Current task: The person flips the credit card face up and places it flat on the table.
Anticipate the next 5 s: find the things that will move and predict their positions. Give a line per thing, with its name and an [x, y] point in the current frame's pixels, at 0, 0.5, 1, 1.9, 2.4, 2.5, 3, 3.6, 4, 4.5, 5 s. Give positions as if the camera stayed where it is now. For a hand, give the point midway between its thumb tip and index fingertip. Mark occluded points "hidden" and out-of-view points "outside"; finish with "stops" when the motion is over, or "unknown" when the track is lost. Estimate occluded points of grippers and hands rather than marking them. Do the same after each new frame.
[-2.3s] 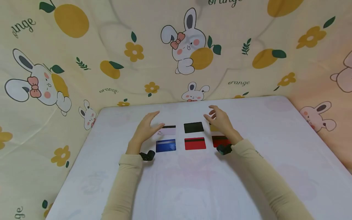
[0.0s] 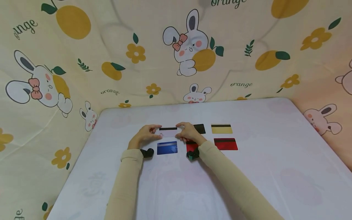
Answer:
left hand: [165, 132] [165, 131] [164, 131] [164, 131] [163, 130] [163, 130] [163, 130] [164, 129] [163, 129] [166, 129] [171, 127]

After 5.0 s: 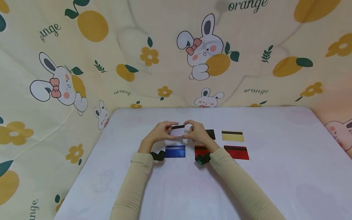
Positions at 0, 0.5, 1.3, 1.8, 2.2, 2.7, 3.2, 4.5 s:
left hand: [181, 131] [184, 132] [182, 129] [181, 125] [182, 123] [183, 122] [181, 121] [178, 122]

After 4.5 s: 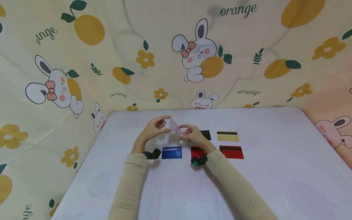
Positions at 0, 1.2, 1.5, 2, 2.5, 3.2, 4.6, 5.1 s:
pale pink card: [174, 127] [173, 128] [174, 129] [174, 130] [174, 131] [175, 133] stops
left hand: [174, 123] [170, 126] [170, 127] [170, 129] [170, 131] [171, 133] stops

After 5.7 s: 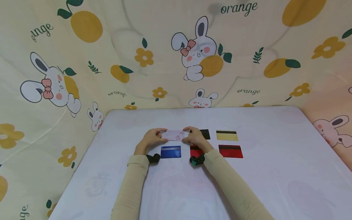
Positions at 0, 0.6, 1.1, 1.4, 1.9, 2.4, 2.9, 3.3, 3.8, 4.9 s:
left hand: [171, 135] [170, 134] [169, 136] [169, 139] [167, 144] [167, 149] [167, 152] [167, 151] [167, 152] [166, 147]
right hand: [185, 135] [185, 135] [185, 136] [184, 139] [183, 145] [182, 149] [182, 151] [181, 152] [182, 152] [181, 148]

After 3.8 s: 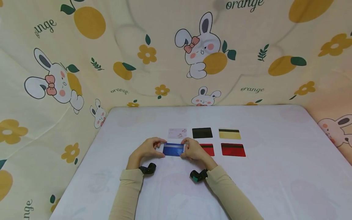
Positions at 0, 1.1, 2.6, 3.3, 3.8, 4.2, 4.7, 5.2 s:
blue VIP card: [173, 150] [172, 145] [175, 141] [174, 142] [174, 142] [173, 140] stops
left hand: [169, 150] [168, 145] [177, 141] [180, 143] [180, 143] [178, 141] [177, 139] [178, 137]
right hand: [184, 150] [183, 146] [184, 142] [183, 142] [183, 142] [183, 140] [181, 142] [181, 143]

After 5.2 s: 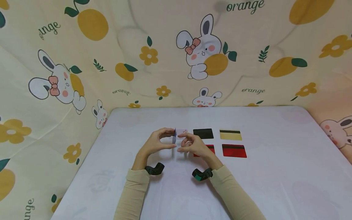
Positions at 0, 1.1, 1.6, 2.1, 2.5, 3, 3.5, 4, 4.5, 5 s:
left hand: [179, 138] [180, 137] [181, 136] [178, 134] [177, 134] [175, 134] [173, 135] [172, 138] stops

